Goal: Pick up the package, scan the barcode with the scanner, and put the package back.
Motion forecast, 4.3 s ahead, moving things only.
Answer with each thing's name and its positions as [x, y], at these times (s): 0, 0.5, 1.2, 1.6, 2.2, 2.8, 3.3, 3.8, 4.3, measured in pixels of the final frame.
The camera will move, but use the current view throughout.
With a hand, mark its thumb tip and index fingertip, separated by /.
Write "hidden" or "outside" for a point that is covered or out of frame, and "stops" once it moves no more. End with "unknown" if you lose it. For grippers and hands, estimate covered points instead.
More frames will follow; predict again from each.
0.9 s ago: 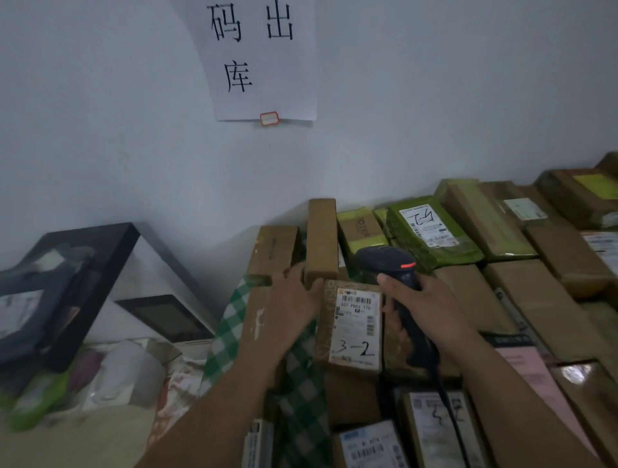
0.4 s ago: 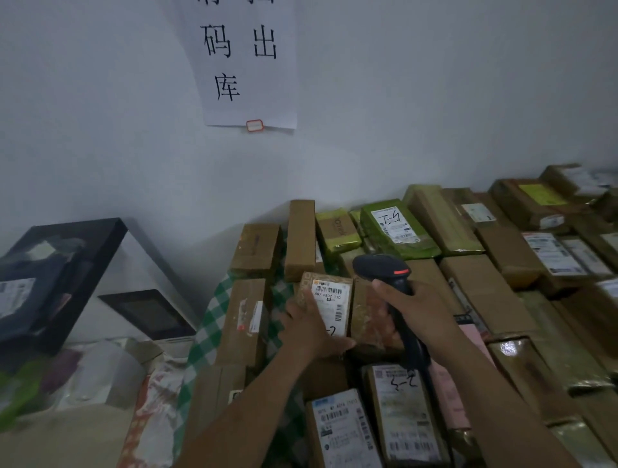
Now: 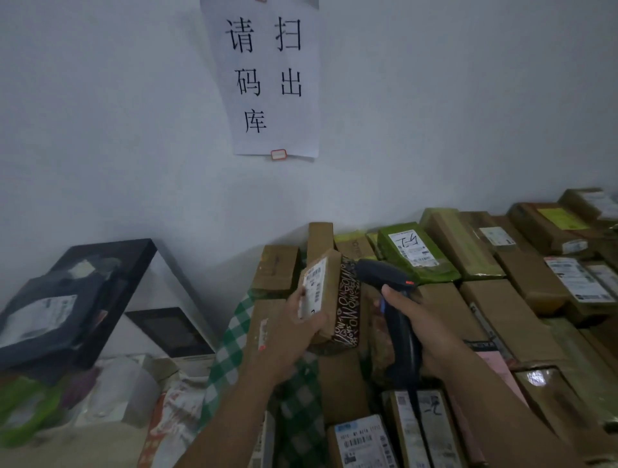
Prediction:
small brown cardboard package with black printed side: [330, 299] [331, 296] [307, 275] [279, 259] [278, 262] [276, 264] [276, 264] [276, 264] hidden
black handheld barcode scanner: [391, 288] [374, 276] [343, 266] [352, 266] [370, 276] [477, 350] outside hidden outside
left hand: [329, 316]/[307, 285] [336, 307]/[318, 294] [313, 285]/[291, 275] [276, 254]/[260, 257] [279, 264]/[268, 263] [315, 339]/[310, 353] outside outside outside
right hand: [378, 292]/[372, 304] [375, 285]/[354, 293] [329, 275]/[329, 278] [339, 270]/[342, 280] [359, 284]/[361, 293] [458, 369]/[467, 383] outside unknown

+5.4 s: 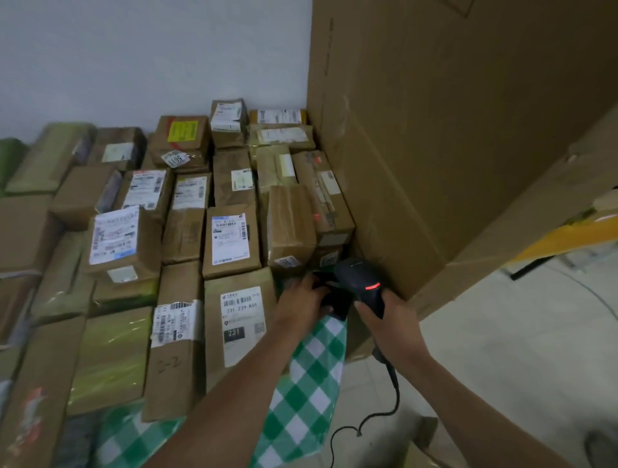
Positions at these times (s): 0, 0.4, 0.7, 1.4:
black handheld barcode scanner: [364, 286] [339, 289] [315, 293] [300, 289]
black scanner stand: [334, 297] [319, 322] [308, 328] [308, 328]
left hand: [329, 304]/[329, 285] [304, 310]/[315, 297] [295, 319]/[291, 289] [258, 314]/[251, 285]
right hand: [358, 301]/[371, 306] [335, 303]/[347, 311] [312, 308]/[325, 315] [295, 300]/[311, 300]

